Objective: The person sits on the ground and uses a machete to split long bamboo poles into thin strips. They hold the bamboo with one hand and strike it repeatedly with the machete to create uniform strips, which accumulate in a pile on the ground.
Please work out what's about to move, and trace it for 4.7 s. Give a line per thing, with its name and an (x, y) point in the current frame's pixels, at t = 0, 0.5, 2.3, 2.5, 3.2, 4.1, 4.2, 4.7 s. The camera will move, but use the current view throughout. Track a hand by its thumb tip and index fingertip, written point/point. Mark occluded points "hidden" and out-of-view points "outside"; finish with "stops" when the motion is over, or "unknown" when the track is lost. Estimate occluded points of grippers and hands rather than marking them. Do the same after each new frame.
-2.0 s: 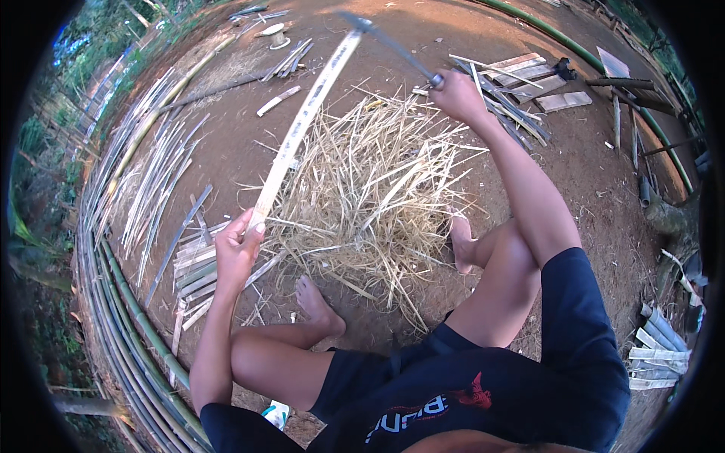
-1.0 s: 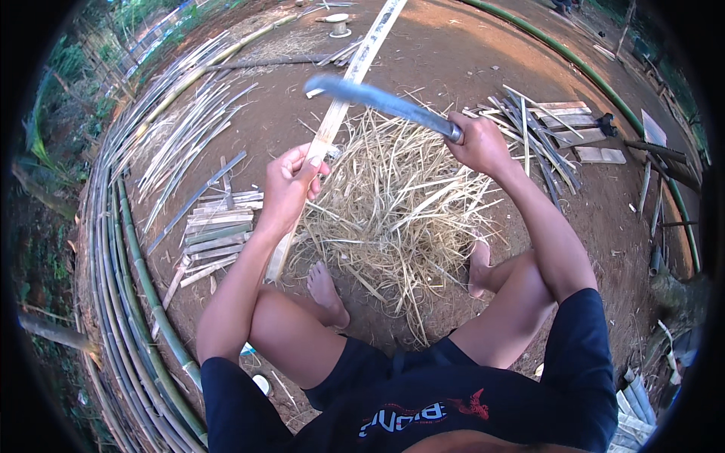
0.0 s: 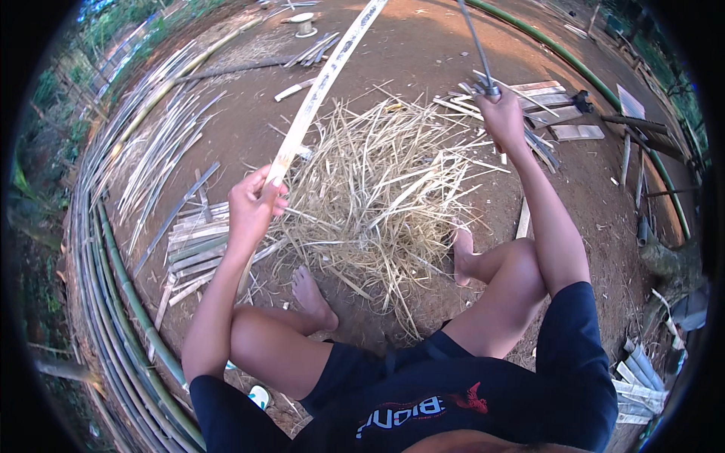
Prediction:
machete with reddish handle: (479, 51) (383, 96) (391, 126) (390, 126) (359, 120) (371, 101) (368, 102) (360, 121)
long pale bamboo strip: (300, 125) (315, 118) (307, 186) (278, 183) (260, 101) (307, 120) (303, 119) (305, 142)
left hand: (275, 184)/(278, 168) (282, 178)/(285, 163) (271, 202)/(272, 196) (239, 179)/(242, 178) (283, 120)/(293, 120) (280, 174)/(278, 198) (278, 175)/(277, 199) (278, 187)/(274, 209)
right hand: (475, 98)/(480, 100) (423, 137)/(418, 135) (427, 153)/(434, 141) (423, 155)/(431, 144) (351, 162)/(357, 165) (428, 118)/(429, 114) (425, 121)/(425, 116) (425, 124)/(423, 121)

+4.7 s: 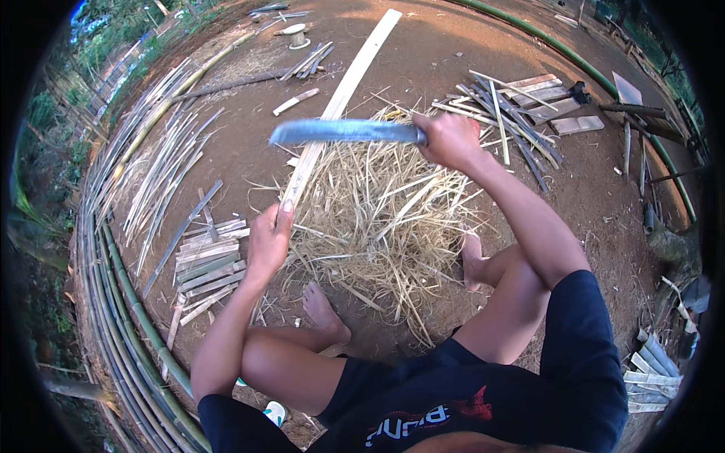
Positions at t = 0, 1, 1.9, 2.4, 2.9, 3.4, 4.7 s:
machete with reddish handle: (365, 131) (410, 92) (443, 83) (436, 91) (415, 104) (375, 128) (532, 100)
long pale bamboo strip: (310, 156) (306, 151) (328, 147) (326, 143) (294, 136) (307, 144) (332, 161)
left hand: (285, 203)/(282, 225) (282, 206)/(278, 221) (290, 212)/(286, 220) (282, 220)/(277, 230) (268, 210)/(269, 204) (284, 207)/(280, 191) (283, 235)/(281, 223)
right hand: (431, 132)/(428, 129) (448, 132)/(451, 130) (469, 121)/(469, 119) (480, 121)/(483, 118) (455, 138)/(460, 138) (441, 135)/(442, 130) (514, 108)/(522, 119)

